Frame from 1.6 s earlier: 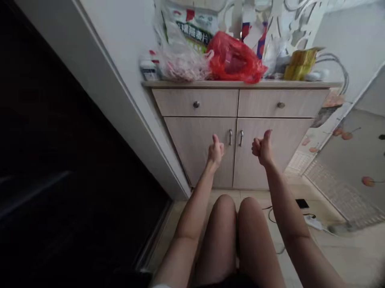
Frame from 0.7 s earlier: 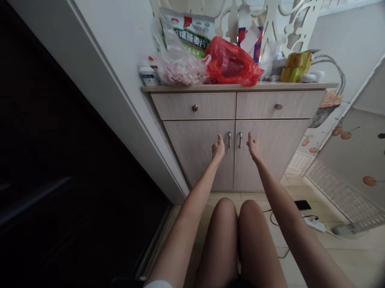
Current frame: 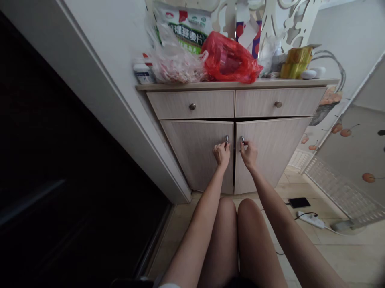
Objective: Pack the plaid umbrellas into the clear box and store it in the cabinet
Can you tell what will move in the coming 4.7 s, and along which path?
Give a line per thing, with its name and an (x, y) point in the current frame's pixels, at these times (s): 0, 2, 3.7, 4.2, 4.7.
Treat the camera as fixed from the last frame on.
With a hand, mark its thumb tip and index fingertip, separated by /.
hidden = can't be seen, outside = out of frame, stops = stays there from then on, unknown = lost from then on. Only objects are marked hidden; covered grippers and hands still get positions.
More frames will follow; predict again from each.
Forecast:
left cabinet door: (202, 158) (136, 178) stops
right cabinet door: (268, 156) (318, 173) stops
clear plastic box: hidden (239, 136) (237, 190) stops
left hand: (228, 144)/(228, 146) (202, 161)/(199, 155) (209, 202)/(209, 191) (210, 202)/(213, 195) (211, 202)/(212, 192)
right hand: (242, 142)/(242, 144) (280, 160)/(281, 157) (265, 187)/(263, 184) (263, 141)/(266, 140) (272, 144)/(272, 142)

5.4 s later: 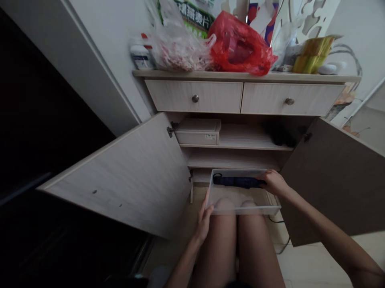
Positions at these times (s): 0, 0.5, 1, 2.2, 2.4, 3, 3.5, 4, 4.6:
dark plaid umbrella with white stripes: (277, 133) (277, 133) hidden (240, 191) (243, 191) stops
blue-green plaid umbrella: (288, 137) (288, 137) (288, 137) (288, 137) (288, 137) (282, 136) (266, 163) (246, 200) (246, 200)
right hand: (262, 183)/(256, 180) (270, 142)/(275, 138) unknown

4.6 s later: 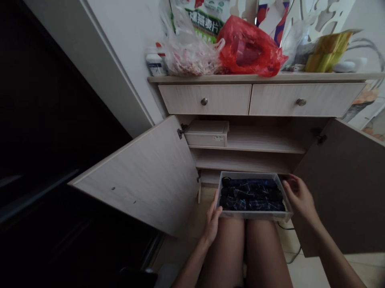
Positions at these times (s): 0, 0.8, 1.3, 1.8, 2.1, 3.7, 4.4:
clear plastic box: (253, 196) (256, 195) (272, 184) (281, 155) (272, 151) hidden hidden
white box cover: (207, 134) (212, 133) (222, 135) (214, 140) (213, 142) (243, 137) (243, 131)
left hand: (220, 205)/(219, 190) (222, 136)/(222, 133) (203, 131)/(202, 137) (190, 140)/(195, 142) (189, 141)/(193, 143) (224, 135)/(221, 140) (226, 137)/(225, 135)
right hand: (281, 185)/(281, 180) (284, 198)/(279, 185) (300, 190)/(299, 179) (305, 164)/(310, 153) (297, 159)/(299, 147) unknown

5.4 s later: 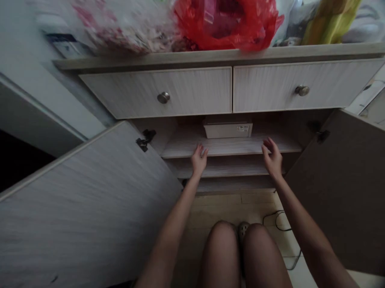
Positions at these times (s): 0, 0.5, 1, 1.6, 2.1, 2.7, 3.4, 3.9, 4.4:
left cabinet door: (87, 214) (87, 214) (141, 201) (189, 169) (189, 164) (187, 163) (184, 177) (184, 177) (187, 166)
right cabinet door: (348, 192) (348, 192) (331, 189) (281, 166) (280, 161) (280, 159) (291, 174) (291, 174) (281, 163)

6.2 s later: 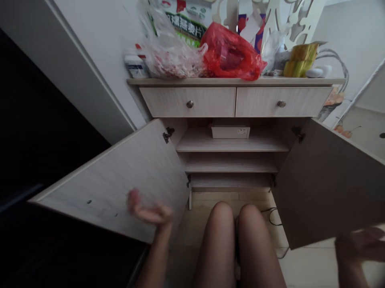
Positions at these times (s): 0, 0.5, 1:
left hand: (159, 199)/(137, 190) (225, 134)/(225, 126) (214, 138)/(214, 130)

